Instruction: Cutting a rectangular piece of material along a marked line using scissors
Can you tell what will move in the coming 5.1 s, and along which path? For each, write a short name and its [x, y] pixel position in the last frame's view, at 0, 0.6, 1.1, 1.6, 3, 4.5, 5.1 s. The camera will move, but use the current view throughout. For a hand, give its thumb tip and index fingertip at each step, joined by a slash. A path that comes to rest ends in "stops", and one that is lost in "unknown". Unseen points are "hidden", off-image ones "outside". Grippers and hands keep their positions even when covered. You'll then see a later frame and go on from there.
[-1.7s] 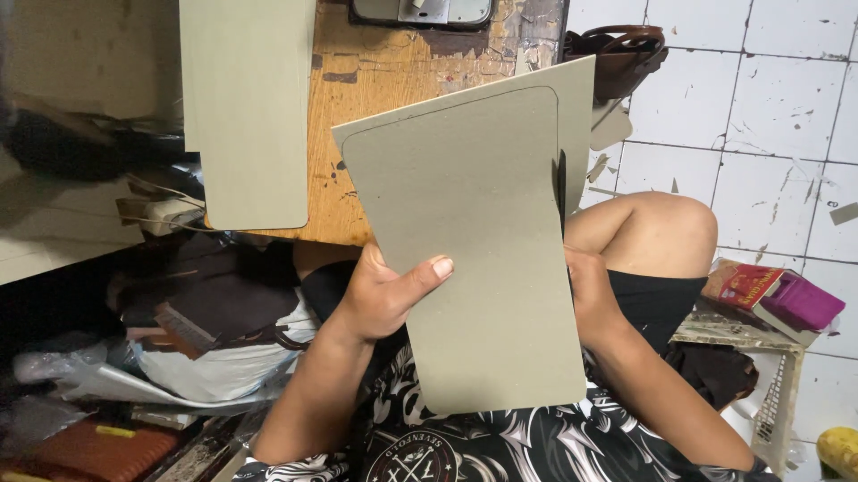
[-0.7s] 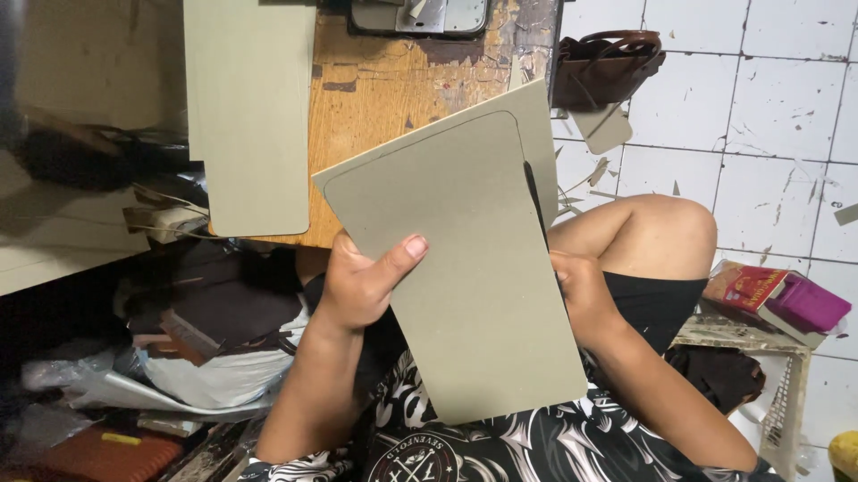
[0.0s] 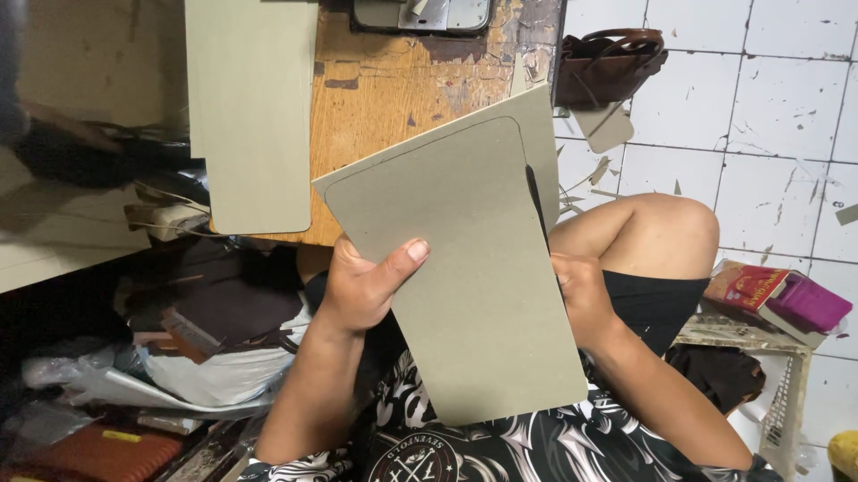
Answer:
grey-green cardboard sheet with marked outline: [464, 258] [494, 270] [522, 265] [533, 273] [489, 285] [494, 285] [497, 288]
large black scissors: [546, 241] [557, 204] [572, 185] [585, 194] [567, 226] [573, 220] [578, 216]
left hand: [417, 253]/[415, 214] [441, 247]/[435, 213] [464, 242]/[462, 209] [476, 245]/[477, 216] [441, 252]/[444, 232] [448, 253]/[453, 232] [453, 256]/[461, 234]
right hand: [519, 278]/[542, 302] [524, 299]/[505, 278] [551, 265]/[541, 254] [556, 264]/[551, 255] [533, 274]/[557, 288] [531, 264]/[563, 285] [538, 256]/[564, 277]

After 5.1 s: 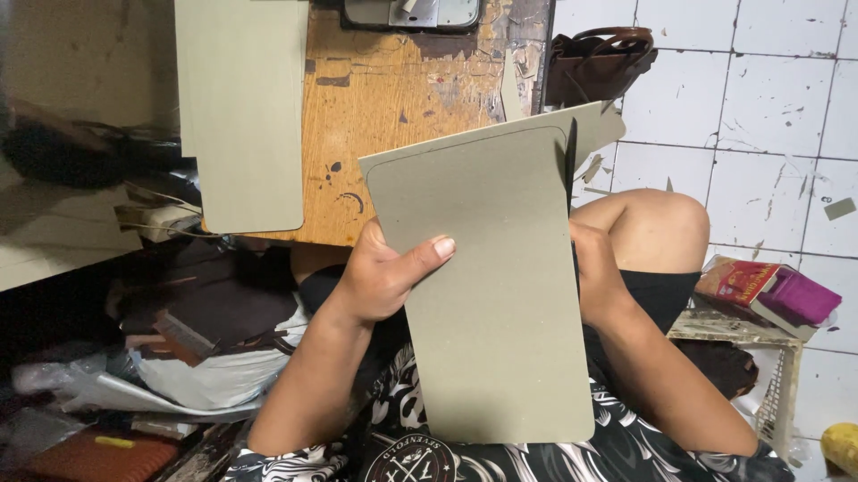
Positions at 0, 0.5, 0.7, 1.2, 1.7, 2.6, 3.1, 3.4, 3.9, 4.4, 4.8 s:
grey-green cardboard sheet with marked outline: [489, 281] [492, 280] [493, 280] [490, 281] [480, 277] [467, 278] [461, 273] [452, 276] [444, 274] [437, 269] [434, 271]
left hand: [444, 250]/[451, 228] [447, 247]/[453, 230] [448, 247]/[451, 228] [448, 244]/[454, 223] [442, 247]/[451, 218] [441, 234]/[449, 208] [420, 243]/[429, 180] [429, 236]/[436, 218] [420, 234]/[431, 206] [400, 243]/[412, 179] [398, 242]/[419, 190]
right hand: [531, 249]/[558, 270] [529, 246]/[565, 269] [532, 242]/[571, 267] [536, 237]/[559, 253] [543, 230]/[562, 254] [548, 228]/[556, 249] [549, 224]/[565, 252] [538, 224]/[562, 256] [535, 227]/[558, 259] [537, 231]/[554, 253] [529, 231]/[540, 245]

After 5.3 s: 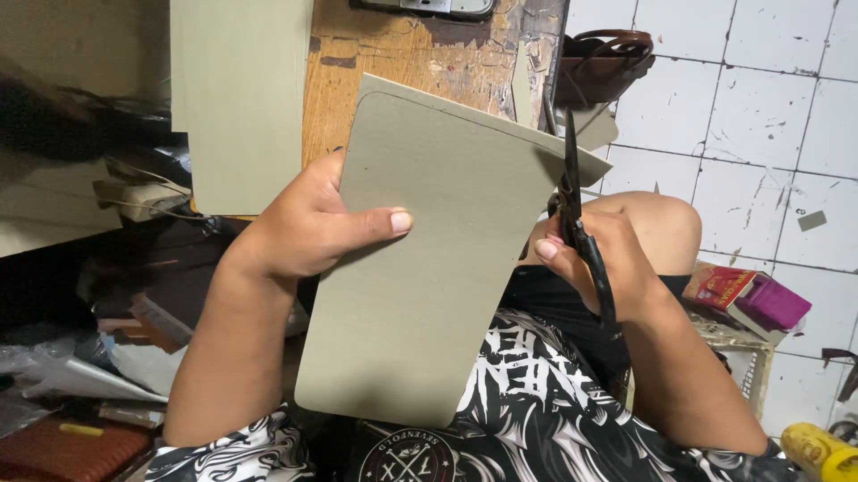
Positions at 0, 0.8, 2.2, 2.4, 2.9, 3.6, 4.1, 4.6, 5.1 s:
grey-green cardboard sheet with marked outline: [424, 254] [406, 254] [366, 182] [363, 182] [344, 172] [330, 173] [317, 168] stops
large black scissors: [572, 220] [572, 236] [555, 213] [557, 217] [562, 226] [561, 235] [557, 236] stops
left hand: [394, 228]/[415, 178] [382, 228]/[407, 179] [482, 211]/[498, 213] [468, 201]/[494, 212] [459, 203]/[492, 220] [453, 202]/[483, 216] [449, 211]/[479, 229] [452, 213]/[480, 232] [462, 222]/[479, 234]
right hand: [540, 244]/[555, 255] [550, 266]/[579, 278] [518, 241]/[529, 253] [521, 237]/[527, 243] [524, 255]/[534, 259] [523, 261]/[538, 271] [527, 265]/[546, 282] [522, 261]/[548, 285] [517, 256]/[549, 282]

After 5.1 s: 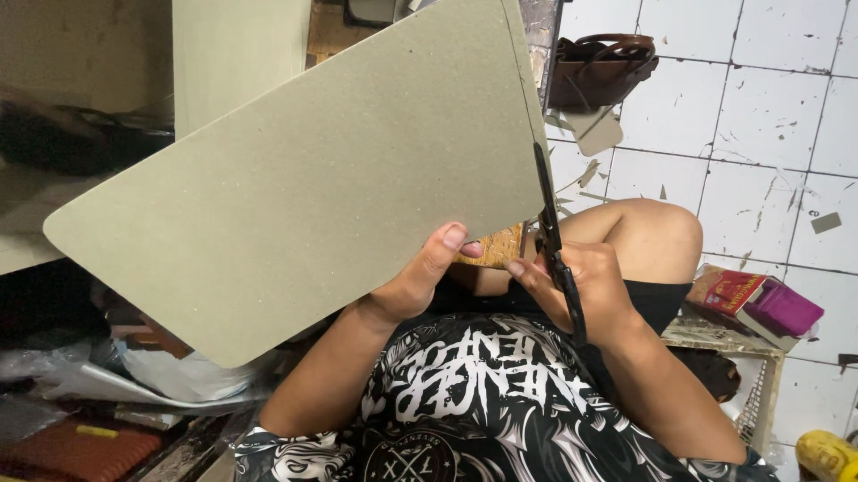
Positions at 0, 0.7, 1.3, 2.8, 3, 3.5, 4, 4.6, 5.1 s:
grey-green cardboard sheet with marked outline: [318, 183] [323, 195] [323, 198] [308, 166] [327, 165] [418, 183] [439, 200] [372, 204] [370, 205]
large black scissors: [552, 244] [551, 246] [549, 243] [550, 264] [531, 267] [567, 250] [579, 250] [548, 257] [557, 249]
left hand: [462, 231]/[479, 243] [480, 232]/[482, 214] [482, 236]/[487, 213] [408, 201]/[425, 192] [424, 190]/[447, 190] [501, 221]/[527, 236] [513, 250]/[520, 223] [486, 227]/[507, 239] [491, 232]/[514, 255]
right hand: [517, 265]/[549, 290] [505, 261]/[531, 285] [498, 265]/[531, 294] [538, 300]/[551, 301] [513, 305]/[528, 306] [505, 263]/[531, 294] [525, 257]/[532, 300] [506, 269]/[515, 275] [516, 263]/[526, 292]

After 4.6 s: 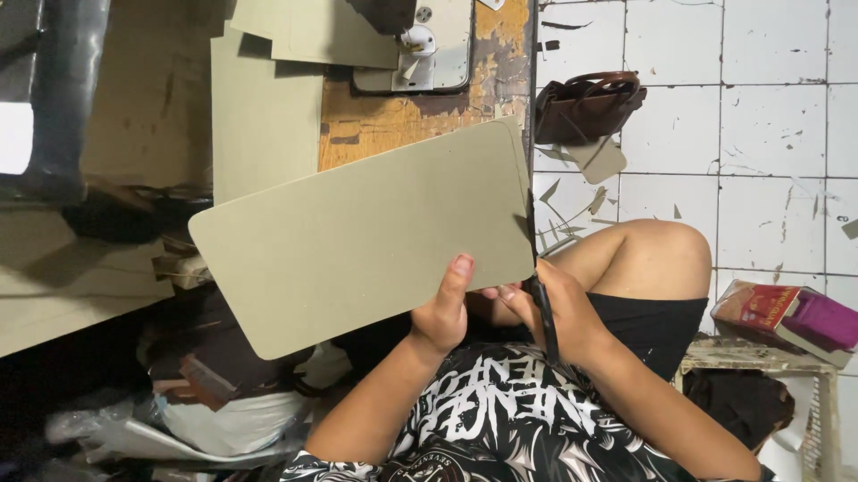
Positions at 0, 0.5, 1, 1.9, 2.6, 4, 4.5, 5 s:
grey-green cardboard sheet with marked outline: [367, 240] [367, 241] [366, 242] [369, 248] [370, 250] [374, 259] stops
large black scissors: [538, 274] [545, 266] [547, 266] [551, 259] stops
left hand: [472, 251]/[494, 260] [477, 255]/[501, 274] [473, 255]/[498, 277] [486, 272]/[494, 293] [486, 269]/[493, 297] [486, 283]/[495, 303] [484, 286]/[491, 313] [484, 287]/[491, 310]
right hand: [499, 289]/[510, 294] [507, 282]/[520, 309] [509, 278]/[525, 309] [510, 278]/[545, 303] [510, 281]/[545, 306] [517, 291]/[551, 312] [525, 286]/[554, 303] [516, 290]/[553, 309]

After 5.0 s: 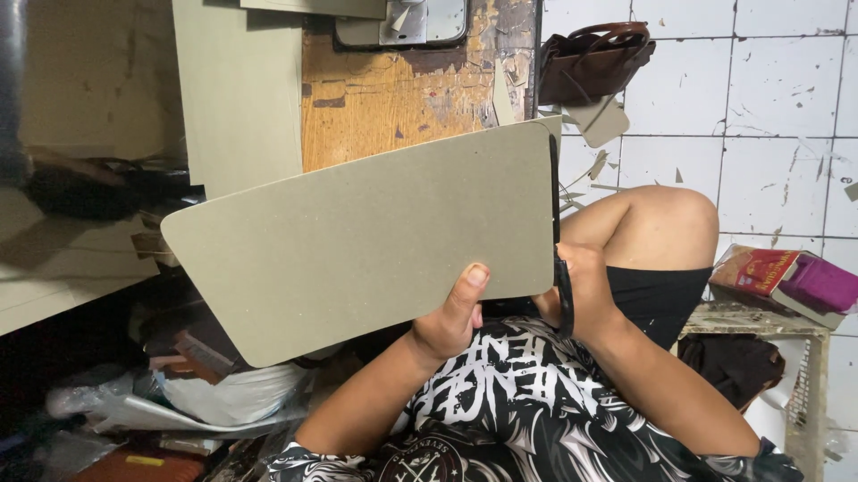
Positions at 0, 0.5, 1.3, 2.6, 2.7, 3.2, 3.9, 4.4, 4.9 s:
grey-green cardboard sheet with marked outline: [367, 241] [384, 242] [368, 242] [356, 237] [348, 230] [344, 229] [312, 197] [293, 182] [285, 168]
large black scissors: [558, 241] [570, 225] [568, 228] [571, 229] [570, 229] [567, 231] [568, 237] [560, 247] [562, 247]
left hand: [484, 268]/[490, 292] [490, 275]/[493, 306] [479, 273]/[479, 311] [467, 278]/[465, 313] [461, 276]/[458, 311] [455, 285]/[457, 290] [430, 274]/[441, 278] [408, 287]/[418, 251] [402, 284]/[411, 248]
right hand: [517, 271]/[556, 290] [526, 262]/[554, 270] [548, 249]/[554, 273] [536, 248]/[555, 275] [536, 253]/[554, 272] [523, 246]/[539, 264] [535, 267]/[550, 272] [526, 273]/[538, 274] [529, 274]/[541, 276]

